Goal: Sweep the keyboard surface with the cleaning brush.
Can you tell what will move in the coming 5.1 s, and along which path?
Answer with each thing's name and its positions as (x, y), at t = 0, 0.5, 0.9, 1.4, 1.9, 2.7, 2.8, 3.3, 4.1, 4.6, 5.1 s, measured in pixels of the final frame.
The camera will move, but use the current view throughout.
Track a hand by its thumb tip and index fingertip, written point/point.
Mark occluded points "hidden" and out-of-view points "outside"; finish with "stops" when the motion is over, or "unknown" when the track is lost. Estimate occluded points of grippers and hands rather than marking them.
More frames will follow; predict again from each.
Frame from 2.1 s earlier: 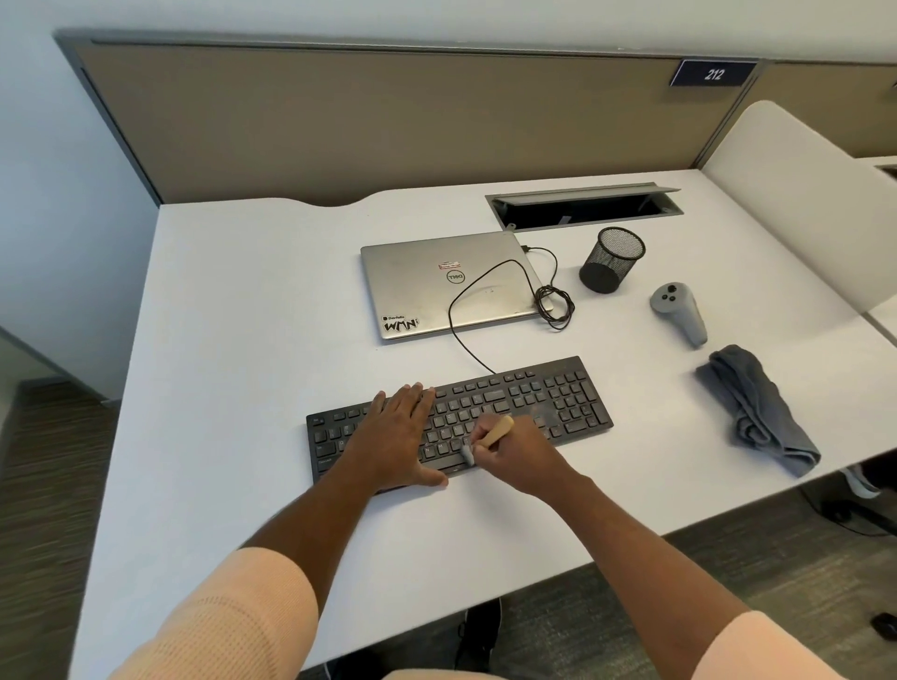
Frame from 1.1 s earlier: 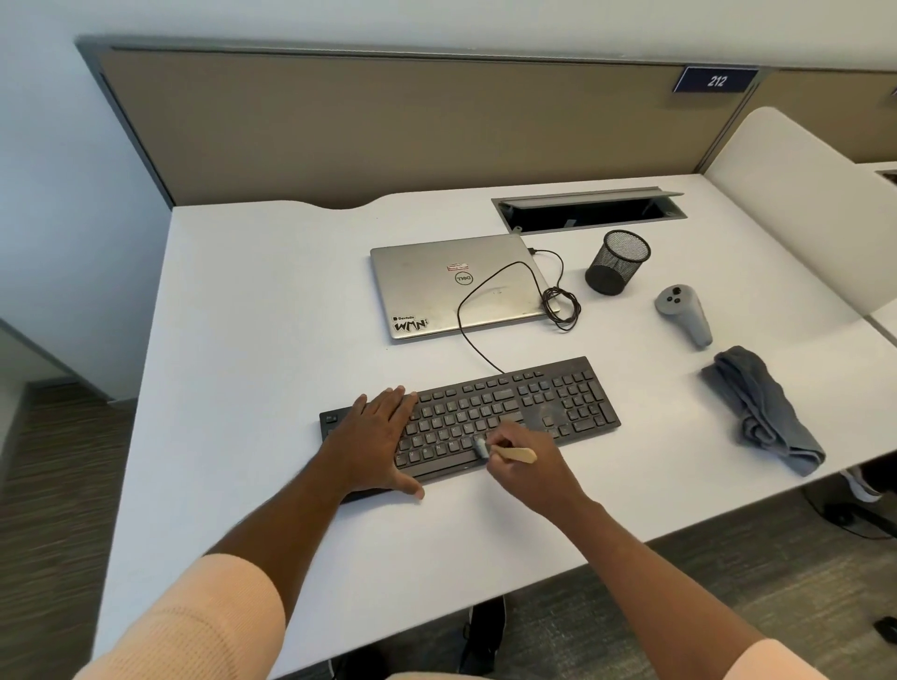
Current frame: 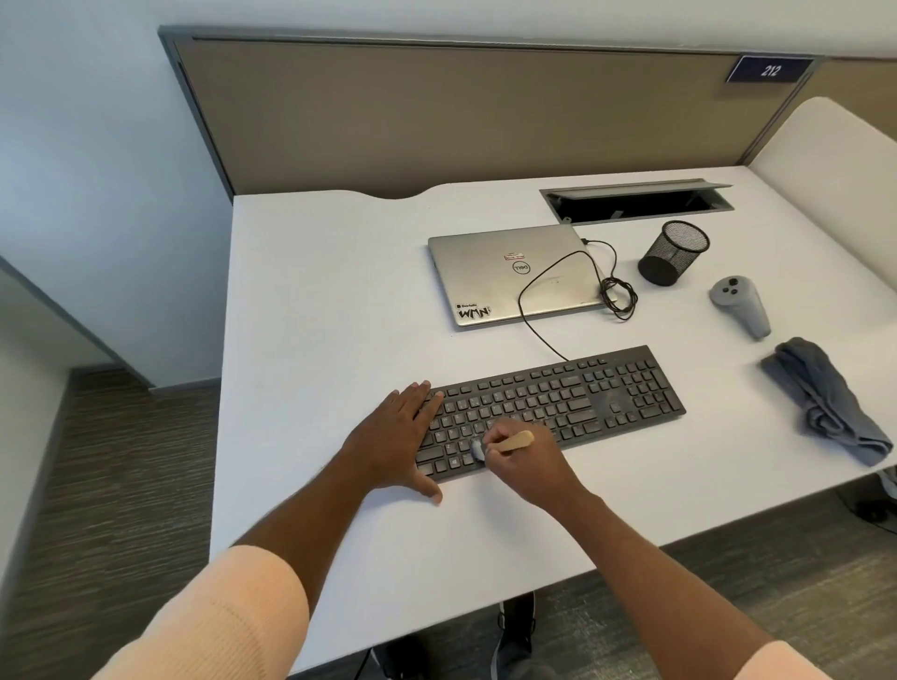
small wooden-handled brush: (503, 444) (496, 433) (485, 434) (466, 444) (443, 459) (619, 420) (636, 408) (615, 355) (628, 353) (631, 352) (638, 353)
left hand: (447, 491)/(437, 383) (446, 494)/(436, 384) (445, 496)/(436, 386) (434, 500)/(434, 384) (431, 497)/(431, 384) (580, 441)/(555, 355) (589, 439)/(567, 353) stops
right hand: (490, 449)/(488, 454) (484, 444)/(480, 448) (474, 447)/(472, 451) (455, 457)/(454, 462) (435, 471)/(430, 477) (609, 425)/(606, 427) (624, 414)/(621, 415) (610, 364)/(611, 371) (628, 370)/(625, 376) (631, 363)/(626, 369) (632, 362)/(629, 367)

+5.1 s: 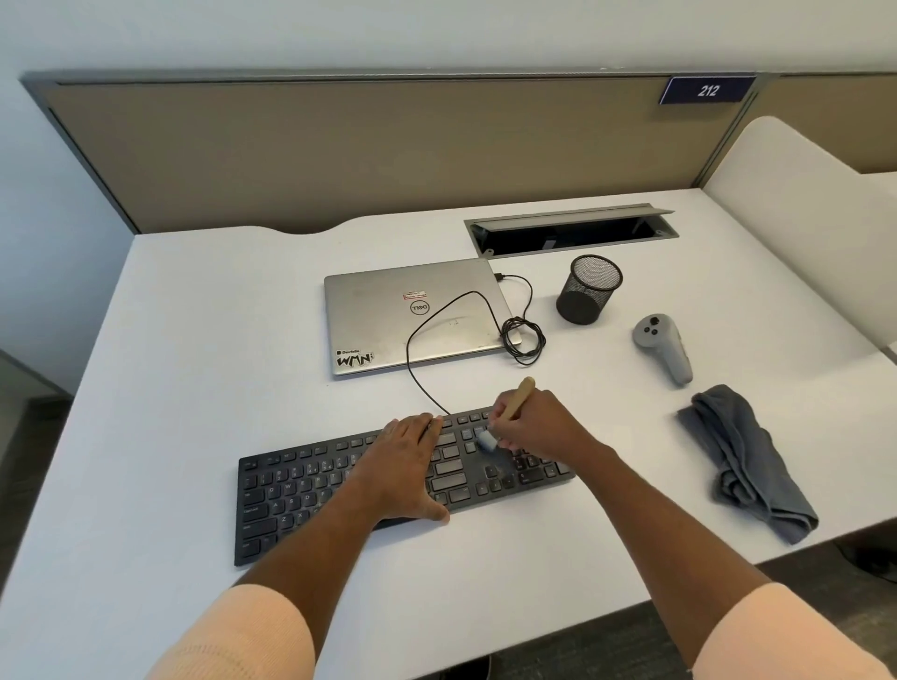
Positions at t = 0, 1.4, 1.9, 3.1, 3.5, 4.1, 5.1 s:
small wooden-handled brush: (507, 412) (505, 391) (498, 434) (531, 443) (516, 457) (503, 451) (537, 402)
left hand: (456, 506)/(442, 407) (456, 506)/(441, 407) (456, 508)/(441, 408) (456, 510)/(442, 409) (456, 509)/(443, 409) (455, 509)/(442, 410) (502, 503)/(482, 399)
right hand: (500, 423)/(497, 429) (505, 405)/(498, 409) (487, 447)/(482, 453) (531, 456)/(524, 467) (516, 475)/(514, 484) (503, 468)/(503, 479) (522, 406)/(514, 407)

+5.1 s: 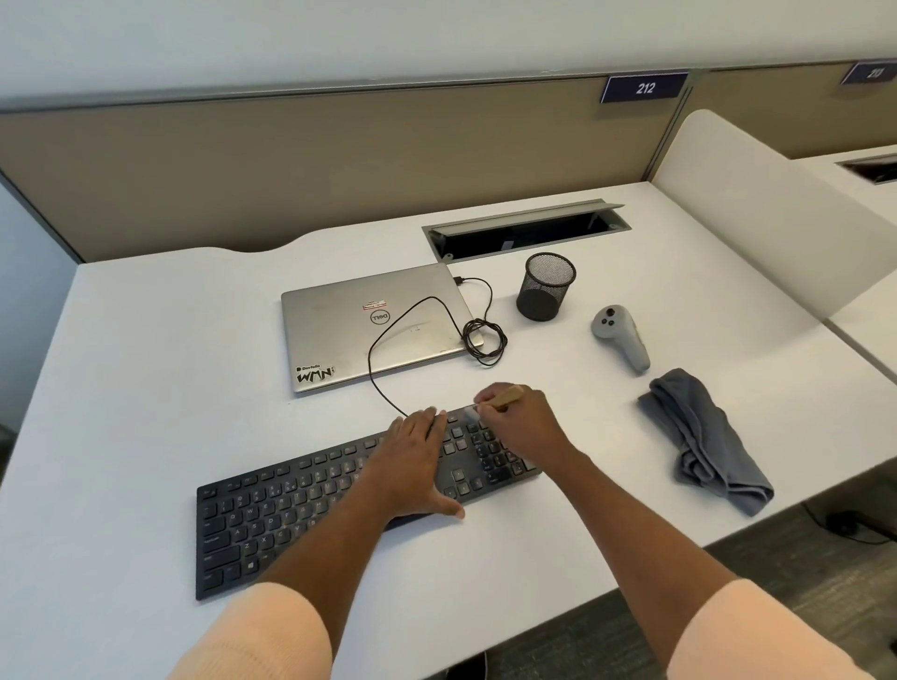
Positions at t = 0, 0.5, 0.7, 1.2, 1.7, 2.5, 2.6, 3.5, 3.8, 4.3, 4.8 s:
small wooden-handled brush: (498, 401) (496, 447) (492, 443) (488, 414) (498, 402) (496, 410) (477, 421) (516, 426) (514, 437) (521, 449) (506, 391)
right hand: (483, 407)/(476, 408) (496, 463)/(497, 472) (492, 461)/(495, 466) (482, 428)/(479, 433) (495, 418)/(495, 419) (491, 417)/(496, 431) (474, 436)/(477, 445) (513, 433)/(515, 446) (507, 453)/(510, 457) (511, 467)/(507, 471) (496, 398)/(489, 408)

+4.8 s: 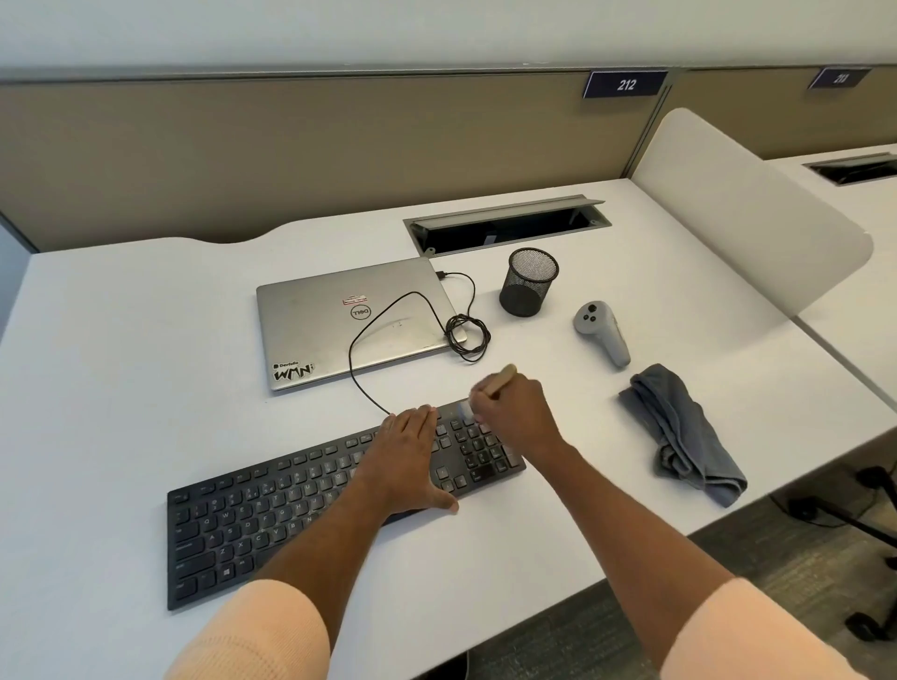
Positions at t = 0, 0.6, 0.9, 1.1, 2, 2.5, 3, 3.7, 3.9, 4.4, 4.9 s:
small wooden-handled brush: (491, 388) (486, 397) (490, 433) (475, 455) (496, 400) (489, 433) (505, 374) (513, 433) (502, 438) (491, 414) (502, 398)
right hand: (480, 396)/(473, 405) (480, 408)/(480, 419) (485, 442)/(487, 447) (472, 468)/(468, 472) (494, 412)/(491, 426) (487, 445)/(480, 454) (497, 383)/(491, 394) (517, 451)/(517, 457) (501, 455)/(492, 462) (489, 428)/(479, 433) (493, 417)/(497, 416)

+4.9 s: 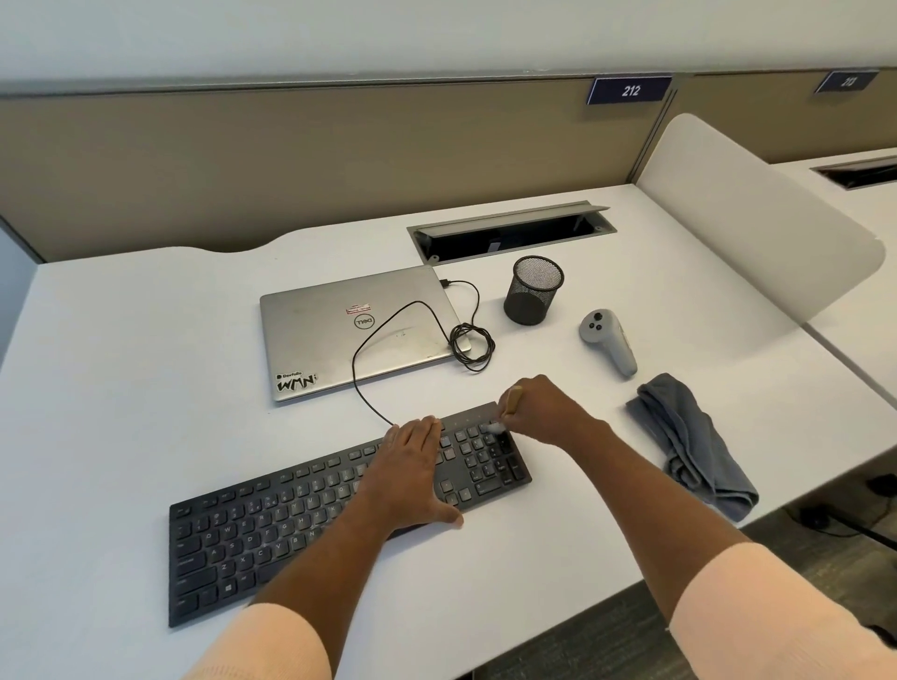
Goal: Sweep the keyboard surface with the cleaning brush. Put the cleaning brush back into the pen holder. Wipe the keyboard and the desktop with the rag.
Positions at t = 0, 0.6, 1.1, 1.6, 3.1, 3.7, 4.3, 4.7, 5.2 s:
small wooden-handled brush: (507, 409) (498, 426) (507, 447) (523, 395) (542, 377) (517, 370) stops
dark grey rag: (691, 444) (691, 444) (691, 444) (691, 444) (691, 444) (691, 444) (674, 421) (578, 412) (457, 454)
left hand: (469, 512)/(438, 410) (470, 512)/(438, 410) (470, 512)/(438, 409) (470, 510)/(439, 408) (540, 368)/(546, 366) (511, 364)/(509, 367) (506, 360)/(514, 369) (497, 388)/(501, 382) (376, 556)/(354, 438)
right hand: (498, 428)/(502, 427) (494, 441)/(488, 443) (508, 452)/(505, 461) (517, 403)/(520, 411) (564, 369)/(547, 355) (522, 361)/(510, 359) (633, 426)/(669, 399) (564, 408)/(580, 370) (429, 453)/(426, 421)

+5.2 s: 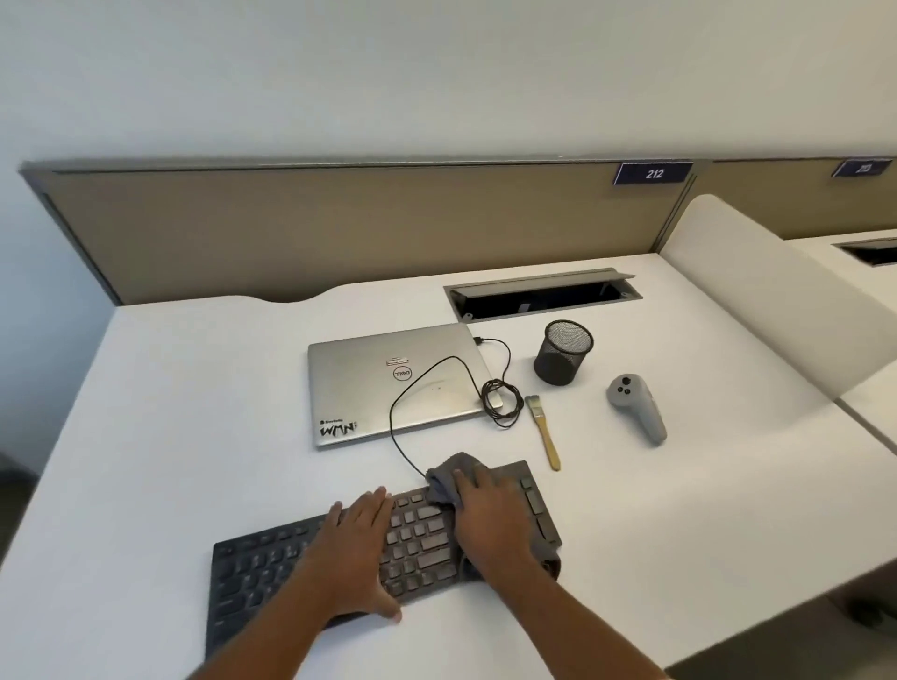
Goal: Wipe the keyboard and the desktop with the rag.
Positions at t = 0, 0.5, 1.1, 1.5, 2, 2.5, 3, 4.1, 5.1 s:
dark grey rag: (488, 512) (478, 522) (321, 576) (304, 618) (293, 593) (291, 621) (460, 583) (533, 527) (624, 553)
black wired keyboard: (385, 554) (385, 554) (385, 554) (385, 554) (385, 554) (385, 554) (385, 554) (385, 554) (385, 534)
left hand: (405, 612)/(389, 488) (359, 619)/(337, 496) (269, 653)/(250, 514) outside/(228, 517) outside/(226, 513) (241, 674)/(247, 523) (323, 632)/(312, 505) (473, 576)/(445, 469) (385, 585)/(401, 479)
right hand: (461, 509)/(458, 476) (453, 506)/(453, 468) (281, 564)/(282, 528) (274, 644)/(258, 623) (248, 613)/(239, 595) (247, 666)/(222, 627) (425, 584)/(422, 533) (509, 506)/(491, 476) (593, 531)/(595, 496)

